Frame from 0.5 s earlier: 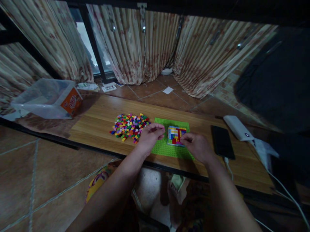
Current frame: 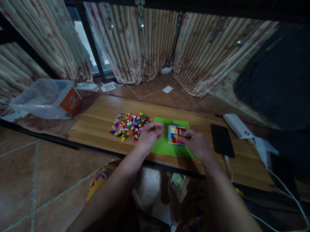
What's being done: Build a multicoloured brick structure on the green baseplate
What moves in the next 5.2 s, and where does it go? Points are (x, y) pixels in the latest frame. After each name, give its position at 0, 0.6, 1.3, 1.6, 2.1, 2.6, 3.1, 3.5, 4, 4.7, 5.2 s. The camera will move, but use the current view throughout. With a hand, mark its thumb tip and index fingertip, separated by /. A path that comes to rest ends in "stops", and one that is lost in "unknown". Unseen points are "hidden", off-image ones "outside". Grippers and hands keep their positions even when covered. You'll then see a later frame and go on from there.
small pink brick: hidden hidden hidden hidden hidden hidden hidden hidden (147, 131) (167, 133) (165, 129)
left hand: (166, 129)/(164, 126) (171, 134)/(169, 133) (167, 137)/(169, 135) (168, 144)/(174, 143) (169, 144)/(175, 142) (161, 140)/(165, 137) (140, 129)/(144, 130) (139, 130)/(142, 129) (146, 129)/(148, 130) (168, 134)/(168, 136) (168, 132)/(167, 132)
right hand: (179, 137)/(183, 140) (178, 133)/(178, 137) (180, 134)/(177, 135) (176, 140)/(173, 142) (175, 140)/(173, 143) (175, 140)/(173, 144) (191, 128)/(186, 129) (174, 133)/(169, 131) (170, 133)/(165, 131) (169, 134)/(167, 136) (183, 129)/(180, 124)

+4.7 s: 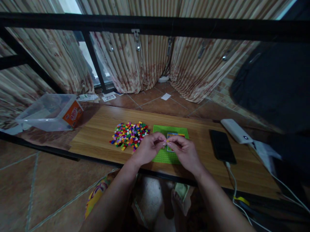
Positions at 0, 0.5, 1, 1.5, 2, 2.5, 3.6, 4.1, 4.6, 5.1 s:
small pink brick: (166, 142) (164, 138) (163, 137) (164, 141) (161, 142) (164, 142) (175, 143) (175, 142) hidden hidden
left hand: (167, 143)/(167, 144) (167, 141)/(165, 140) (163, 141)/(165, 140) (164, 144)/(166, 145) (162, 145)/(164, 144) (164, 145)/(167, 145) (174, 145)/(177, 147) (174, 145)/(174, 146) (174, 146)/(174, 149) (170, 143)/(172, 144)
right hand: (168, 143)/(166, 145) (181, 137)/(178, 132) (179, 144)/(176, 144) (177, 145)/(175, 144) (176, 145)/(177, 144) (181, 139)/(182, 140) (186, 137)/(184, 139) (181, 140)/(180, 141) (176, 143)/(179, 144) (176, 143)/(179, 145)

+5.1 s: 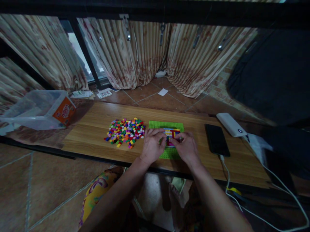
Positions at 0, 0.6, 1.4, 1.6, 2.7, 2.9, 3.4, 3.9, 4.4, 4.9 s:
small light pink brick: hidden hidden hidden hidden (166, 137) (166, 139) (175, 137) (171, 141) stops
right hand: (171, 139)/(174, 140) (180, 131)/(180, 136) (175, 132)/(175, 136) (175, 132)/(174, 136) (168, 138)/(165, 136) (167, 140)/(163, 139) (175, 137)/(175, 137) (171, 142)/(171, 142) (172, 141)/(171, 143) (176, 139)/(174, 142)

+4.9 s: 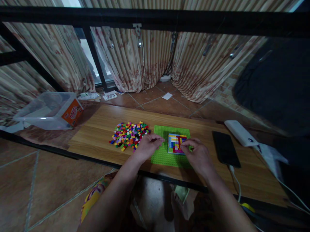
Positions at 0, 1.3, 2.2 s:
left hand: (166, 141)/(165, 145) (176, 156)/(179, 155) (173, 152)/(173, 157)
right hand: (183, 145)/(181, 148) (182, 152)/(175, 151) (176, 149)/(173, 149)

